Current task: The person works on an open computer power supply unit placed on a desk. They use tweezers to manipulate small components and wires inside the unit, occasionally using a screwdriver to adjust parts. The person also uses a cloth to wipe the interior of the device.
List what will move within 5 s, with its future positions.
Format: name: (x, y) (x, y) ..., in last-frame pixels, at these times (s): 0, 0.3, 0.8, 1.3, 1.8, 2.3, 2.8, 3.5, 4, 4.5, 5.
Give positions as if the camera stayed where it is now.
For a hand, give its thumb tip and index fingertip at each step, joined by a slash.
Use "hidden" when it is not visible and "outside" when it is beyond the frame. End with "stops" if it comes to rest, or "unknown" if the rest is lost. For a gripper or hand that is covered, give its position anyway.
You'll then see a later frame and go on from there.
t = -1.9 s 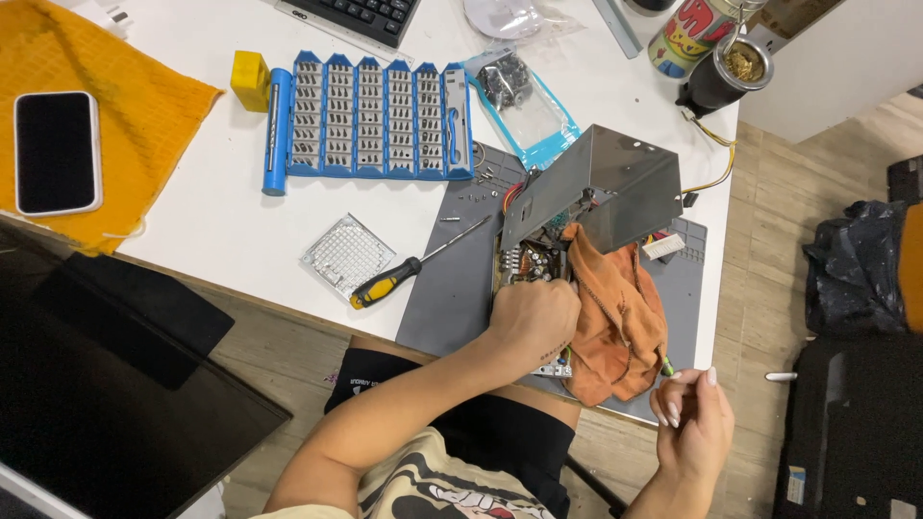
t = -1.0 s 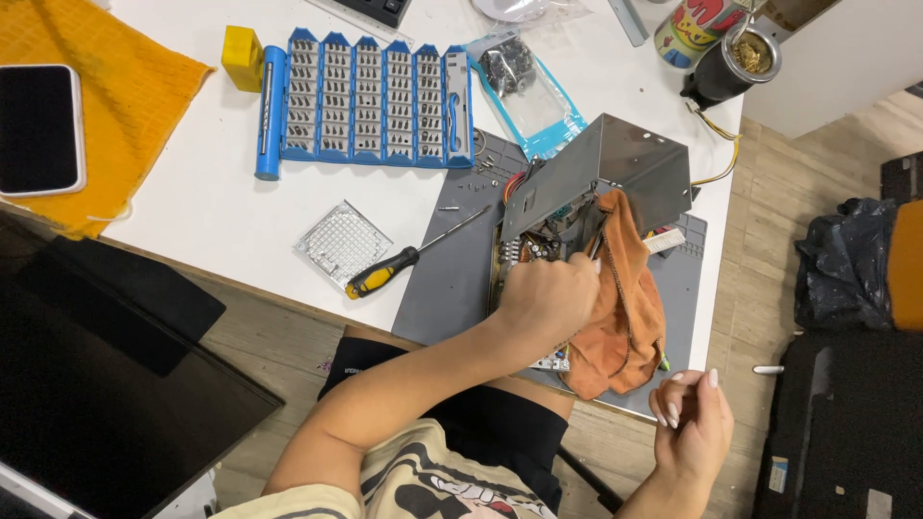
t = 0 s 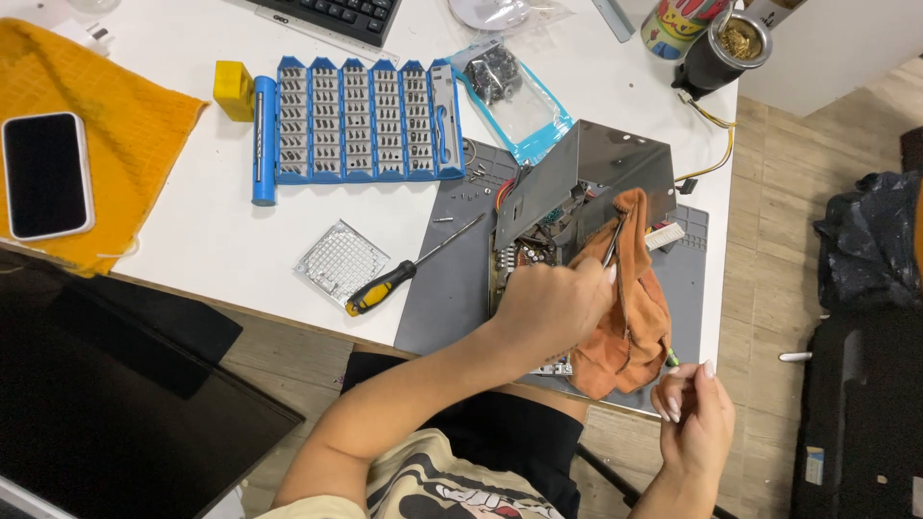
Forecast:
orange cloth: (625, 306) (633, 314) (669, 317) (656, 324) (603, 298) (618, 289) (624, 281) (645, 263) (580, 279) (581, 276) (601, 277)
metal tweezers: (611, 245) (616, 308) (570, 315) (562, 283) (553, 252) (545, 222) (552, 206) (599, 280) (599, 210) (563, 204) (564, 202)
left hand: (601, 278)/(580, 295) (601, 347)/(567, 361) (575, 335)/(592, 359) (532, 385)/(537, 382) (437, 304)/(452, 299) (429, 297)/(436, 290) stops
right hand: (705, 365)/(674, 375) (666, 369)/(632, 381) (540, 368)/(522, 381) (579, 400)/(545, 390) (644, 368)/(611, 353) (554, 256)/(535, 289) (563, 241)/(546, 275) (635, 297)/(623, 300) (614, 251)/(587, 279) (570, 247)/(565, 288) (568, 250)/(559, 291)

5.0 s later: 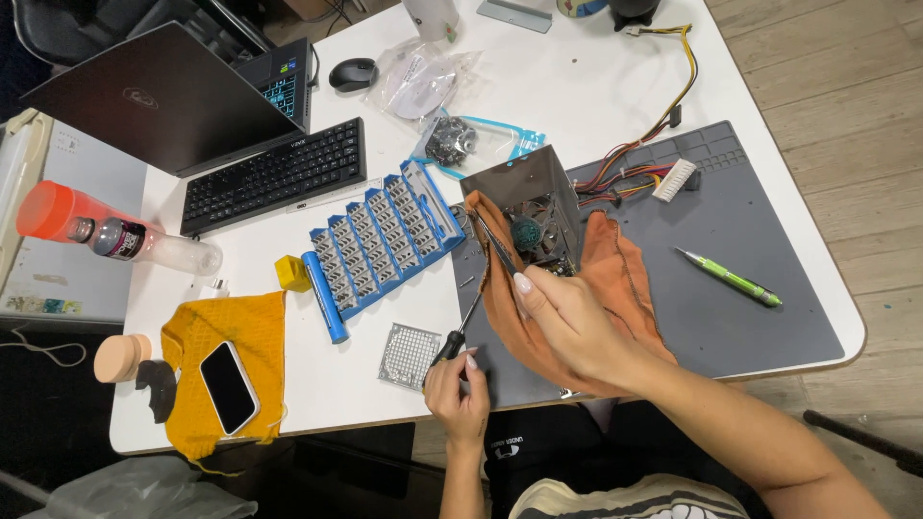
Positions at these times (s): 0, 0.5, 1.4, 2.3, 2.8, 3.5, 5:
orange cloth: (570, 288) (584, 303) (585, 295) (567, 304) (544, 307) (543, 288) (547, 275)
metal tweezers: (499, 247) (507, 287) (504, 264) (533, 277) (526, 260) (519, 232) (535, 214)
right hand: (521, 284)/(543, 318) (523, 314)/(541, 346) (529, 297)/(551, 331) (551, 307)/(585, 343) (556, 295)/(580, 321) (548, 268)/(565, 297) (560, 257)/(573, 293)

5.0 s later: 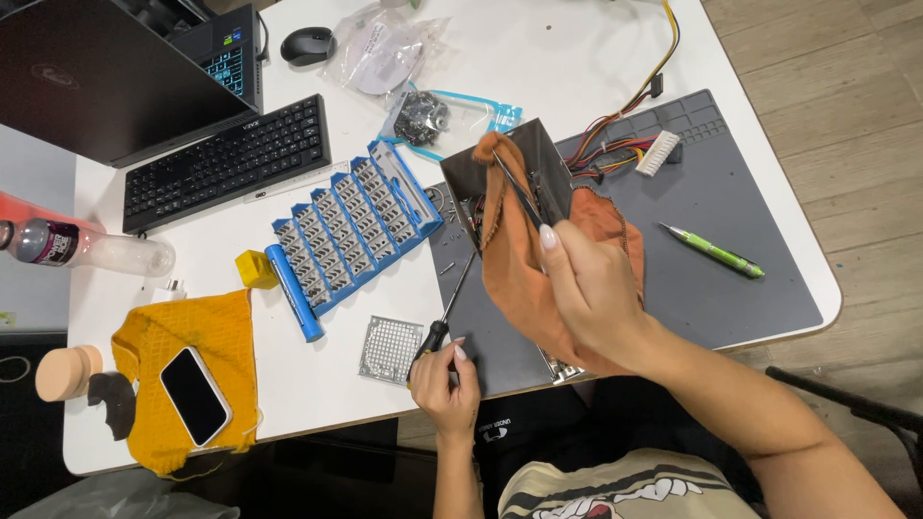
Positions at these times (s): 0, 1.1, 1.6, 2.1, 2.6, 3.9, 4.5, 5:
orange cloth: (537, 259) (553, 274) (561, 279) (546, 273) (536, 264) (569, 262) (578, 266) (558, 269)
metal tweezers: (522, 195) (548, 210) (526, 234) (536, 220) (512, 187) (502, 235) (522, 249) (546, 223)
right hand: (551, 240)/(564, 278) (557, 246)/(564, 286) (546, 259)/(560, 299) (552, 255)/(565, 295) (537, 238)/(552, 275) (515, 258)/(536, 274) (536, 269)/(556, 290) (561, 258)/(571, 284)

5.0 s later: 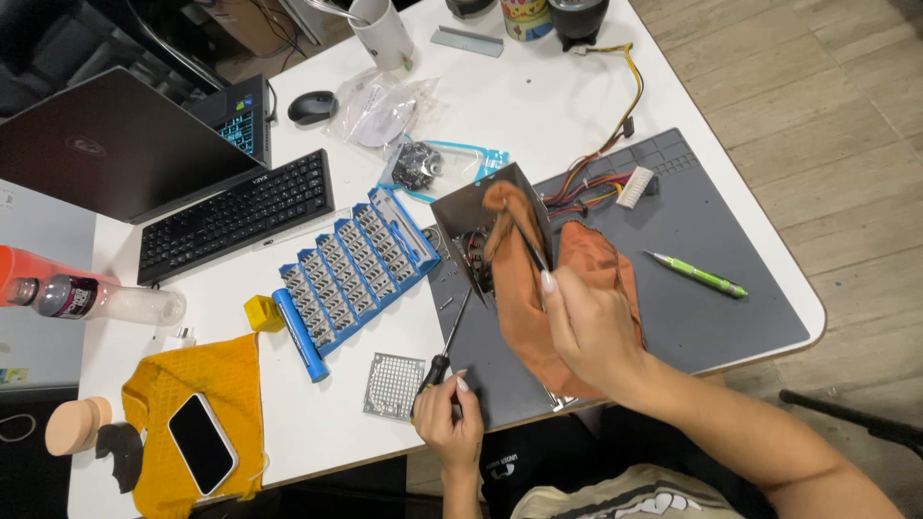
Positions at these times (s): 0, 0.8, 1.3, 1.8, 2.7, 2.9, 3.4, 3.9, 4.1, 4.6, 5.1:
orange cloth: (545, 291) (555, 287) (539, 297) (529, 273) (550, 280) (545, 283) (561, 285) (565, 289) (562, 294) (569, 306) (563, 309)
metal tweezers: (531, 248) (532, 265) (515, 255) (529, 221) (490, 265) (507, 273) (477, 264) (481, 283) (490, 296) (497, 279) (526, 321)
right hand: (547, 280)/(559, 304) (543, 290)/(559, 321) (535, 279)/(552, 306) (541, 259)/(557, 289) (509, 285)/(533, 299) (527, 294)/(553, 318) (503, 290)/(531, 321) (520, 304)/(549, 339) (527, 310)/(558, 343) (521, 288)/(526, 321) (572, 337)/(564, 332)

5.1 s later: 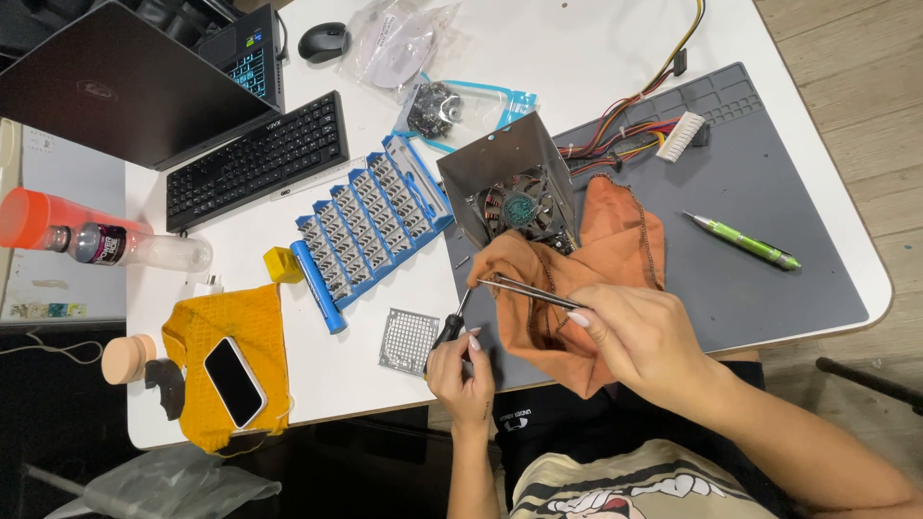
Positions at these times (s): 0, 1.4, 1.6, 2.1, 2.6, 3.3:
orange cloth: (577, 281) (598, 292) (596, 292) (599, 293) (602, 295) (606, 292)
metal tweezers: (537, 293) (647, 321) (641, 317) (659, 338) stops
left hand: (469, 341)/(477, 334) (553, 309)/(563, 297) (591, 329)/(567, 300) (564, 305)/(556, 304) (599, 334)/(575, 317) (582, 323)/(588, 317)
right hand: (584, 312)/(577, 306) (700, 339)/(662, 312) (700, 334)/(659, 313) (707, 358)/(685, 337) (661, 356)/(664, 330) (674, 346)/(667, 334)

